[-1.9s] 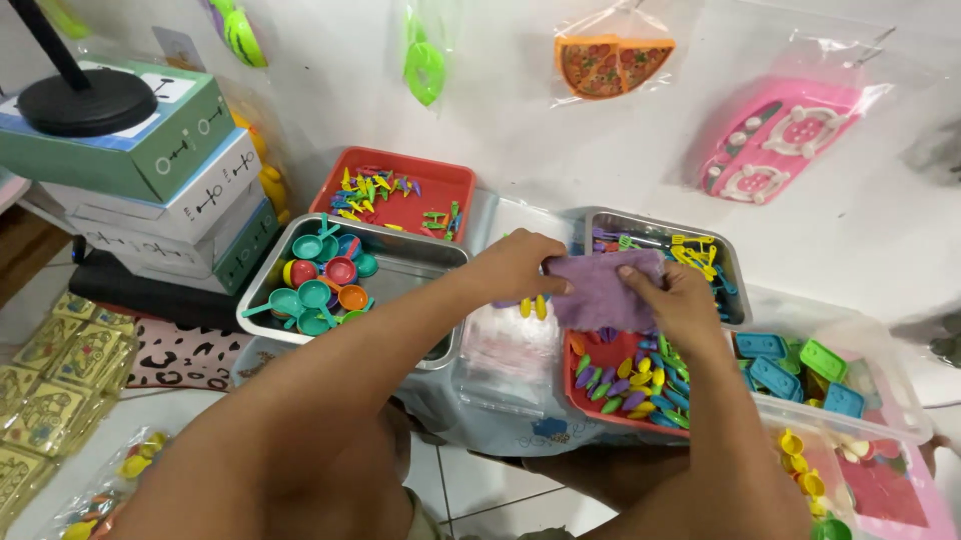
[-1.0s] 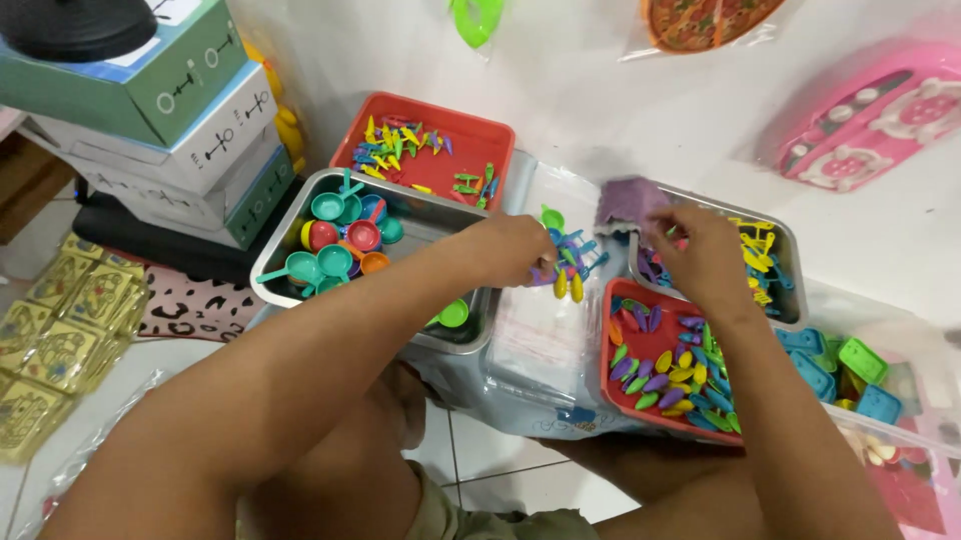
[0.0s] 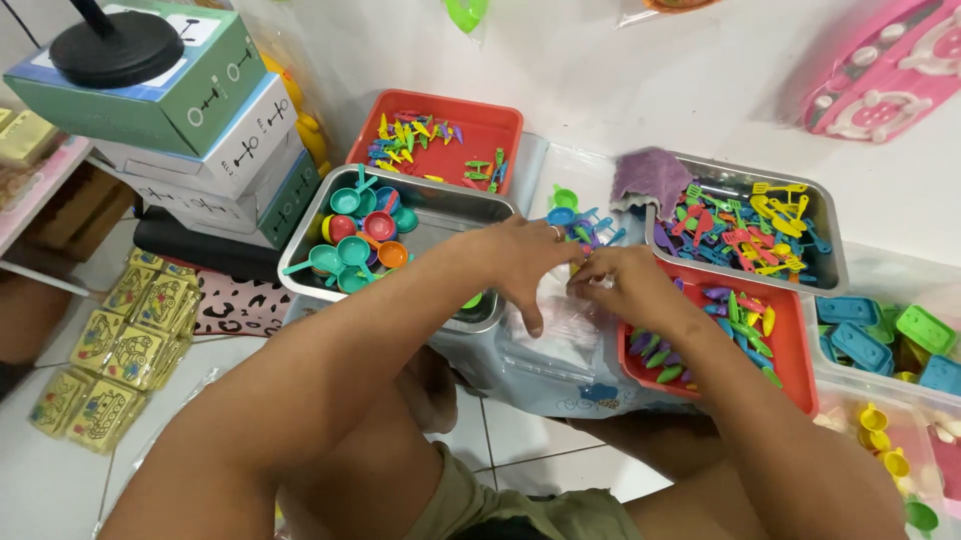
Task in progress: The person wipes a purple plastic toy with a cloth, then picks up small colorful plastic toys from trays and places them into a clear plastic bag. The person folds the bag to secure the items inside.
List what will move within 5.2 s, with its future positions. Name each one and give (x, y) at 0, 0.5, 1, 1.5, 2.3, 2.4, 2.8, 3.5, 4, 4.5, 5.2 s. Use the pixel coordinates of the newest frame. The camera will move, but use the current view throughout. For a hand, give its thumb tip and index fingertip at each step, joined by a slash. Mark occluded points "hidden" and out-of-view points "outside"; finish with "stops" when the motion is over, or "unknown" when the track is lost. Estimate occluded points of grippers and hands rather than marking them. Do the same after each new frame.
clear plastic bag: (553, 315) (560, 295) (571, 290) (594, 258) (577, 183) (574, 179) (556, 190) (568, 208) (602, 180) (638, 212) (665, 179)
pair of yellow toy corn cobs: (585, 267) (585, 267) (585, 267) (585, 267) (589, 281) (590, 274) (581, 277) (577, 273) (570, 198) stops
left hand: (535, 336)/(578, 264) (537, 268)/(557, 254) (560, 267)/(569, 262) (589, 223)/(615, 210) (529, 93)/(542, 55) (524, 91)/(536, 54) (530, 100)/(543, 62) (552, 131)/(565, 85) (558, 143)/(569, 101) (684, 223)/(686, 132) (636, 178)/(643, 155)
right hand: (571, 295)/(569, 285) (588, 259)/(585, 252) (574, 263)/(579, 248) (578, 247)/(590, 242) (597, 291)/(599, 273) (591, 294)/(594, 271) (591, 267)/(582, 260) (582, 275)/(595, 262) (715, 190)/(674, 198) (608, 227)/(622, 205) (656, 208)/(658, 192)

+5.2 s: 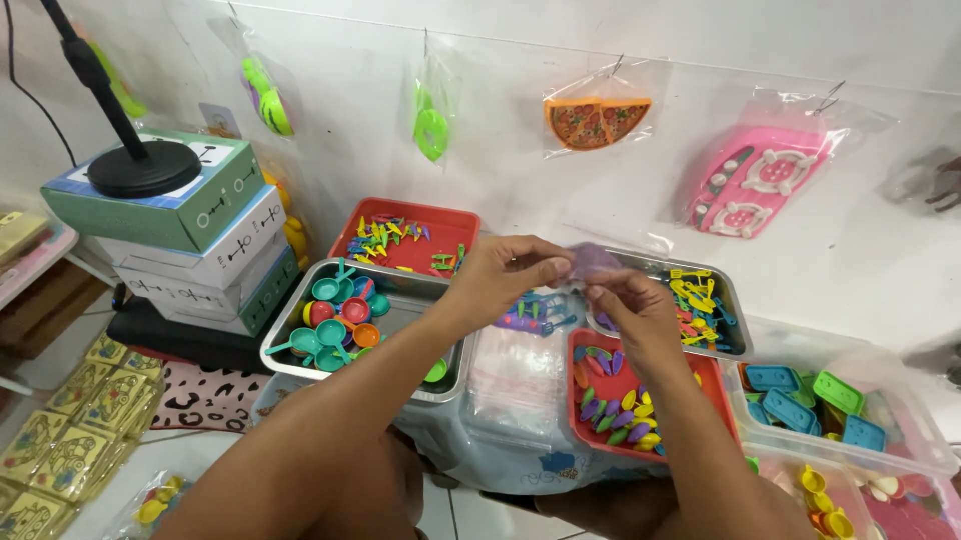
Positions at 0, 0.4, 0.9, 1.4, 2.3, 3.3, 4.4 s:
purple toy stove: (526, 316) (526, 316) (526, 316) (506, 309) (501, 309) (619, 233) (642, 247)
clear plastic bag: (589, 267) (572, 291) (576, 241) (486, 238) (483, 239) (533, 253) (562, 305)
left hand: (568, 267)/(572, 251) (579, 282)/(577, 263) (543, 237)/(551, 232) (468, 221)/(475, 222) (468, 230)/(474, 226) (508, 245)/(515, 237) (573, 299)/(579, 279)
right hand: (590, 290)/(591, 278) (611, 281)/(604, 268) (599, 295)/(567, 273) (502, 334)/(507, 290) (506, 329)/(517, 296) (632, 227)/(645, 226) (650, 258)/(673, 236)

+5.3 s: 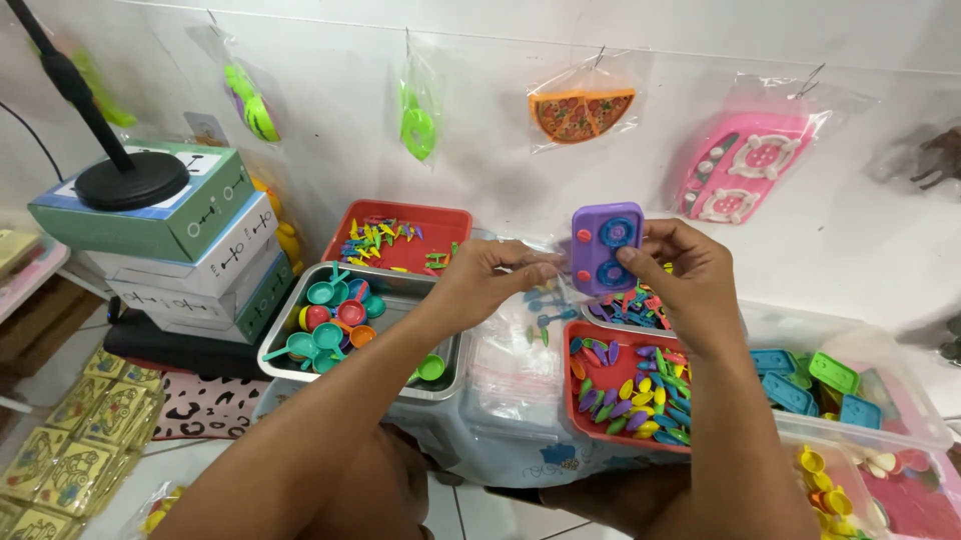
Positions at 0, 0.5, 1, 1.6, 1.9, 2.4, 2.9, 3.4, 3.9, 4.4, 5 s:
purple toy stove: (607, 249) (591, 248) (593, 247) (587, 260) (583, 263) (579, 263) (576, 270) (574, 258) (565, 273) (558, 302) (521, 334)
clear plastic bag: (550, 294) (550, 299) (544, 286) (548, 289) (545, 292) (548, 295) (551, 293) (553, 285) (554, 290) (553, 292) (551, 268)
left hand: (556, 271)/(560, 260) (558, 287)/(563, 267) (555, 266)/(560, 253) (559, 280)/(561, 255) (557, 280)/(561, 255) (555, 267)/(564, 256) (565, 265)/(572, 249) (545, 241)/(556, 227) (556, 246)/(564, 236) (557, 255)/(565, 245) (534, 226)/(546, 212)
right hand: (618, 254)/(627, 233) (602, 251)/(608, 234) (604, 252)/(609, 233) (599, 263)/(601, 242) (596, 265)/(596, 243) (593, 265)/(607, 230) (588, 260)/(589, 244) (601, 266)/(608, 226) (595, 264)/(597, 252) (599, 266)/(603, 237) (544, 338)/(533, 306)

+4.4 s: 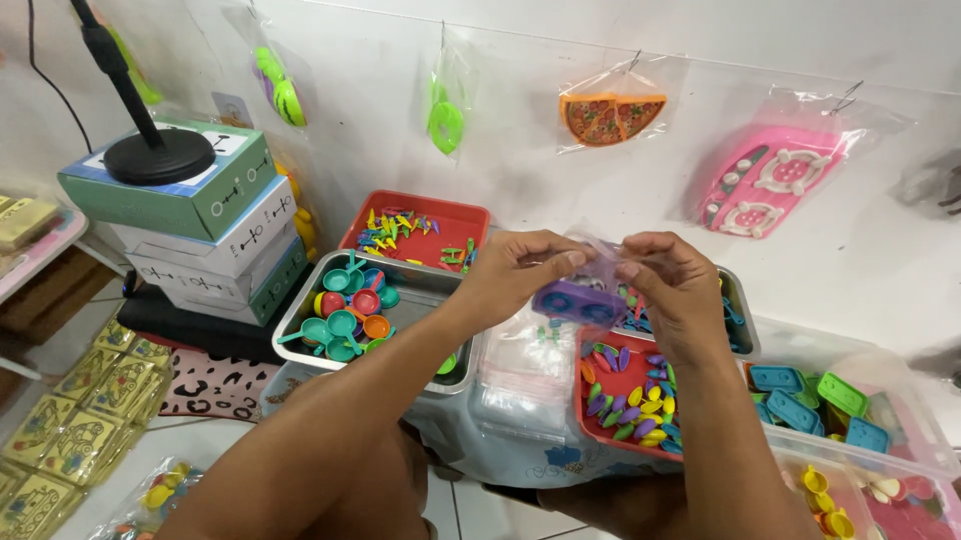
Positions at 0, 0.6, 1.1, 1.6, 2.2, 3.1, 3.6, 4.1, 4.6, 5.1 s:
purple toy stove: (578, 301) (539, 331) (565, 283) (575, 304) (564, 318) (566, 316) (559, 332) (525, 330) (517, 330) (527, 332)
clear plastic bag: (574, 291) (574, 267) (622, 241) (614, 230) (597, 247) (579, 268) (563, 290) (531, 287) (521, 294) (537, 289)
left hand: (582, 254)/(590, 245) (562, 223)/(574, 210) (568, 300)/(576, 282) (576, 277)/(585, 271) (573, 277)/(580, 262) (570, 286)/(572, 262) (573, 254)/(577, 247) (544, 262)/(557, 255) (542, 258)/(557, 248) (544, 269)/(555, 258)
right hand: (621, 269)/(627, 240) (560, 337)/(551, 304) (599, 289)/(601, 282) (598, 287)/(601, 278) (584, 298)/(584, 283) (578, 296)/(580, 258) (565, 311)/(559, 281) (582, 329)/(566, 297) (566, 295)/(576, 268) (565, 325)/(575, 309)

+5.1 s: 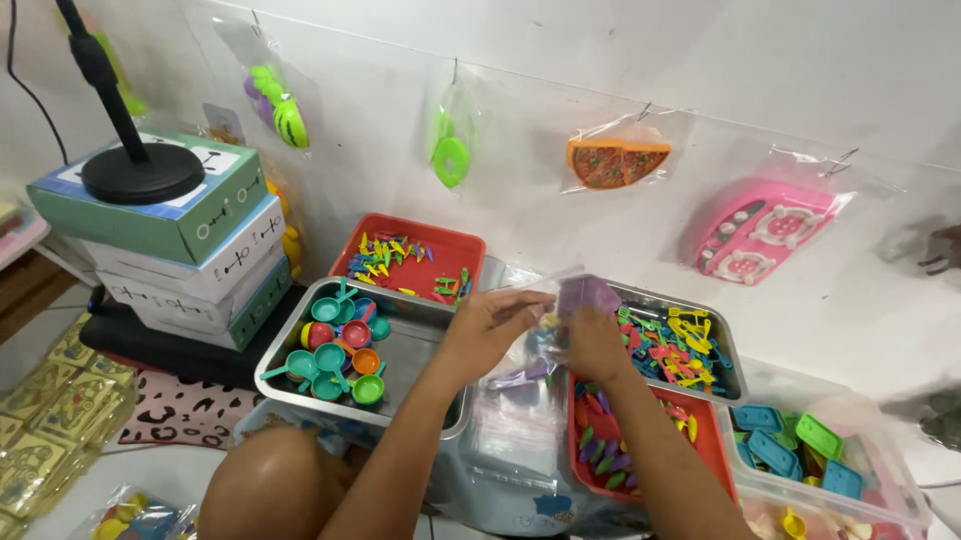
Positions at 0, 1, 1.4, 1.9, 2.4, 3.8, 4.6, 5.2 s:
purple toy stove: (522, 376) (525, 362) (534, 357) (531, 399) (543, 382) (540, 398) (541, 393) (569, 344)
clear plastic bag: (533, 333) (541, 322) (556, 309) (546, 354) (563, 346) (562, 350) (561, 352) (624, 299)
bunch of blue toy utensils: hidden (607, 312) (719, 255) (722, 294) (644, 292) (602, 317) (544, 380) (585, 329)
left hand: (541, 313)/(553, 302) (559, 287)/(571, 274) (572, 273)/(587, 267) (601, 314)/(602, 303) (608, 336)/(609, 321) (600, 325)/(603, 315) (584, 318)/(593, 305) (575, 368)/(584, 291)
right hand: (552, 359)/(563, 343) (612, 313)/(610, 298) (730, 272)/(716, 267) (741, 296)/(736, 289) (658, 295)/(664, 300) (608, 328)/(628, 282) (587, 343)/(590, 299) (621, 320)/(622, 307)

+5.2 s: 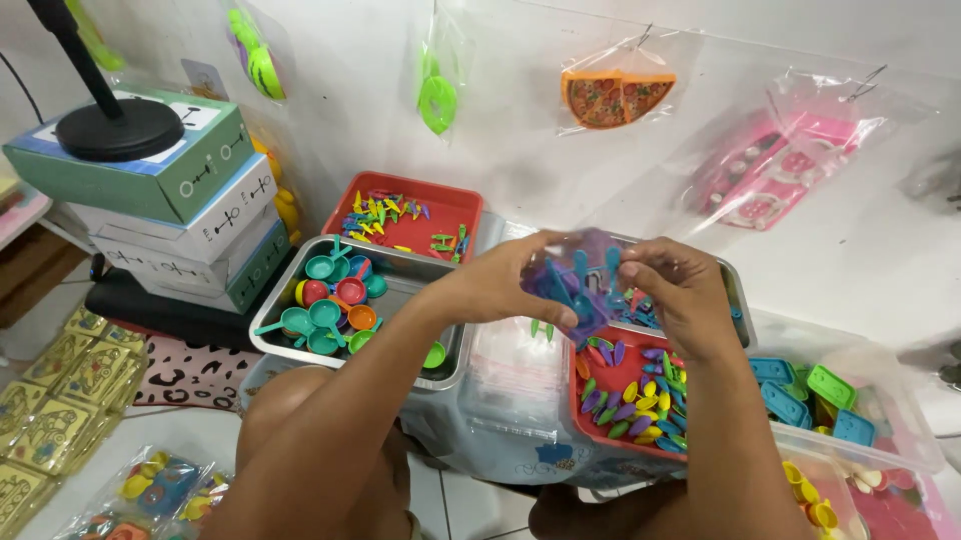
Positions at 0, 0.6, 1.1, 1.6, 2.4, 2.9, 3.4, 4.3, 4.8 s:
purple toy stove: (565, 297) (571, 298) (562, 291) (564, 271) (560, 290) (559, 296) (561, 286) (553, 283) (554, 291)
clear plastic bag: (623, 247) (638, 234) (629, 225) (632, 210) (612, 264) stops
bunch of blue toy utensils: (581, 280) (596, 279) (591, 262) (593, 240) (585, 277) (582, 289) (582, 269) (577, 268) (573, 276)
left hand: (569, 320)/(580, 240) (570, 288)/(581, 273) (568, 262)/(570, 267) (569, 269)/(573, 233) (565, 291)/(579, 260) (568, 286)/(573, 274) (574, 310)/(582, 250) (558, 300)/(573, 249) (559, 310)/(575, 260)
right hand: (621, 271)/(622, 257) (611, 271)/(614, 251) (580, 305)/(599, 265) (577, 278)/(640, 212) (624, 266)/(625, 245) (597, 273)/(600, 261) (598, 252)/(604, 250) (618, 266)/(619, 261) (595, 266)/(602, 261)

